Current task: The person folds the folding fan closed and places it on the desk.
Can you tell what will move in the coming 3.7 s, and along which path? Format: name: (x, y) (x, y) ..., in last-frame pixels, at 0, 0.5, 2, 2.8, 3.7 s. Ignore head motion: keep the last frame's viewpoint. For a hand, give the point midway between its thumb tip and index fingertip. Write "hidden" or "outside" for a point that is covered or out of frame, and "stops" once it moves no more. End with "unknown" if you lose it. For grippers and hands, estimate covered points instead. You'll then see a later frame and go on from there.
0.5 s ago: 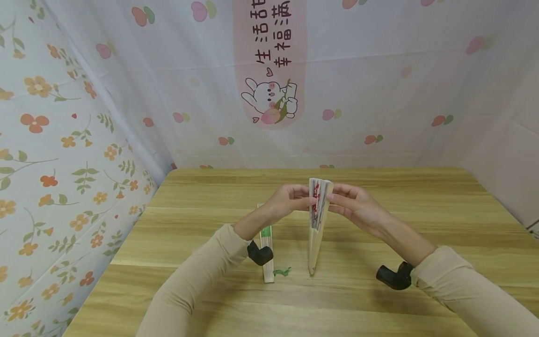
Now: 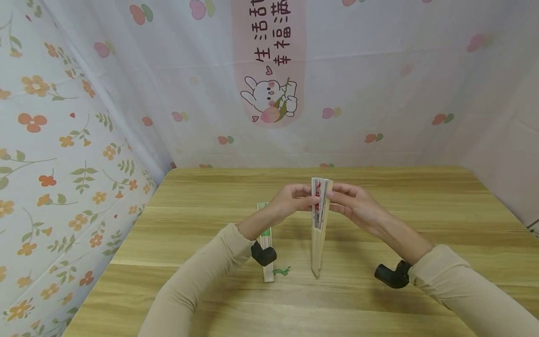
folding fan with red blossom print: (319, 227) (318, 230) (316, 236) stops
left hand: (322, 199) (321, 200) (317, 205) stops
right hand: (328, 191) (325, 190) (324, 201) stops

